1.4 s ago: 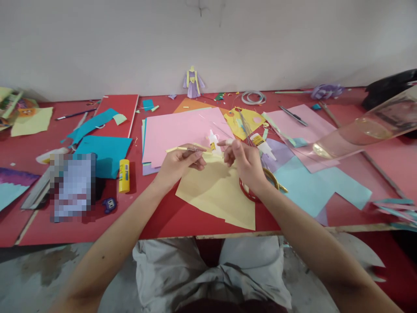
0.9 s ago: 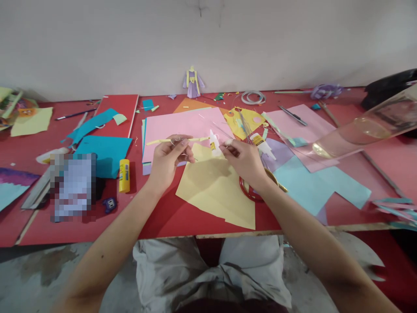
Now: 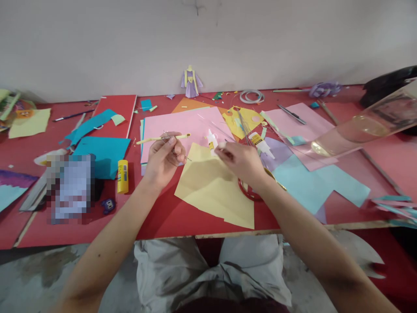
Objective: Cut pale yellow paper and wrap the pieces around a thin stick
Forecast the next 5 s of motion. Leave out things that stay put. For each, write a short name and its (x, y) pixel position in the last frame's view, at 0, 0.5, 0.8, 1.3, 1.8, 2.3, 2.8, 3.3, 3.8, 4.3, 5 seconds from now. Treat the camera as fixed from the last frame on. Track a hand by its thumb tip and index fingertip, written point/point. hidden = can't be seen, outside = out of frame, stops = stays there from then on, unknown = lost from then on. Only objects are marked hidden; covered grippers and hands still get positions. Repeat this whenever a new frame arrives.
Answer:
thin stick wrapped in pale yellow paper: (164, 138) (155, 135) (158, 135) (162, 138) (165, 139) (173, 142) (175, 144) (176, 143) (170, 138) (177, 141) (178, 141)
left hand: (177, 135)/(177, 137) (170, 130)/(168, 135) (174, 131)/(172, 136) (177, 136)/(177, 135) (180, 141)/(182, 138) (185, 145)/(189, 144) (189, 147)/(193, 146) (191, 147)/(195, 147) (182, 138)/(185, 136) (187, 141)/(190, 141) (184, 139)/(190, 141)
right hand: (218, 152)/(218, 154) (240, 144)/(238, 146) (238, 144)/(238, 146) (239, 142)/(237, 145) (243, 139)/(238, 140) (290, 138)/(285, 136) (292, 146)/(288, 147) (277, 149)/(273, 143) (206, 163)/(202, 163) (206, 171)/(201, 176) (207, 171)/(206, 176)

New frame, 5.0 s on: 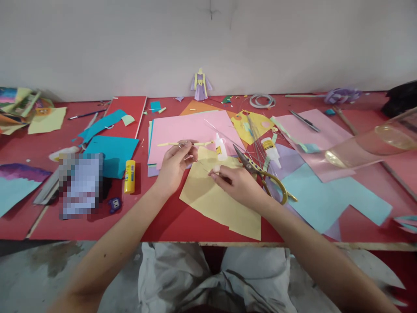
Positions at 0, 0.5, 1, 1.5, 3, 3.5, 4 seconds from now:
thin stick wrapped in pale yellow paper: (186, 144) (188, 146) (208, 162) (207, 163) (214, 153) (213, 160) (212, 164)
left hand: (192, 143)/(198, 144) (197, 146)/(203, 149) (212, 161)/(214, 165) (215, 166)/(210, 175) (207, 153)/(216, 159) (214, 165)/(215, 171) (215, 168)/(215, 175)
right hand: (213, 176)/(212, 180) (220, 170)/(221, 175) (231, 161)/(229, 162) (214, 171)/(214, 171) (218, 163)/(218, 164) (219, 162)/(219, 164) (217, 166)/(215, 168)

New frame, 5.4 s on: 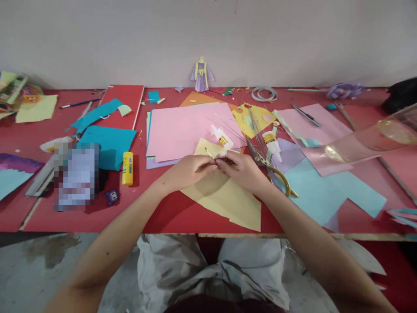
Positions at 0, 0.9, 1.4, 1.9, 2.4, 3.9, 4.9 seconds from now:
right hand: (217, 162)/(213, 165) (218, 162)/(219, 169) stops

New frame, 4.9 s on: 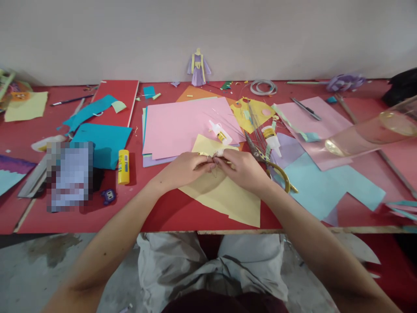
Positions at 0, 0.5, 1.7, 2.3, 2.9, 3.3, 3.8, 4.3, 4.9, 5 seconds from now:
right hand: (217, 160)/(220, 166) (217, 160)/(219, 166) (217, 162)/(222, 169) (217, 162)/(224, 169) (217, 162)/(224, 169) (218, 162)/(223, 169) (218, 162)/(222, 169) (217, 162)/(223, 170) (218, 159)/(227, 169) (218, 159)/(228, 169)

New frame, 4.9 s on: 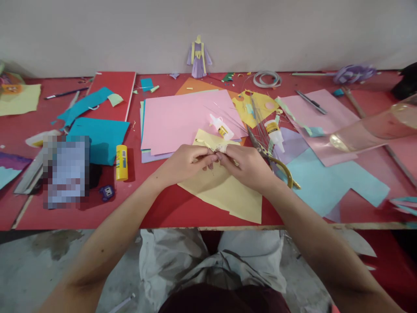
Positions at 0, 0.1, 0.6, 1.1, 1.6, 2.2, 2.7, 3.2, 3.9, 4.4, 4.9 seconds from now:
thin stick wrapped in pale yellow paper: (213, 151) (214, 150) (213, 147) (212, 145) (209, 145) (209, 144) (209, 145) (208, 144) (211, 148) stops
left hand: (218, 157)/(213, 169) (218, 155)/(214, 167) (217, 146)/(210, 160) (216, 146)/(211, 159) (214, 142)/(212, 154) (211, 139)/(213, 151) (211, 139)/(209, 154) (212, 139)/(208, 156) (216, 145)/(214, 155) stops
right hand: (219, 155)/(229, 165) (219, 154)/(229, 165) (218, 154)/(230, 162) (220, 153)/(222, 159) (219, 152)/(224, 160) (219, 152)/(226, 160) (219, 153)/(226, 160) (219, 153)/(222, 156) (219, 154)/(223, 160) stops

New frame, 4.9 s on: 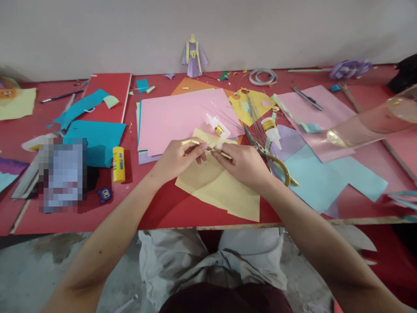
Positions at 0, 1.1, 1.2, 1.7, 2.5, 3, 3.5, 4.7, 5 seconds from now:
left hand: (211, 145)/(211, 153) (212, 148)/(210, 156) (212, 148)/(210, 156) (210, 156)/(208, 157) (212, 154)/(211, 153) (212, 148)/(210, 155) (211, 143)/(206, 157) (213, 151)/(212, 153) (212, 153)/(211, 154)

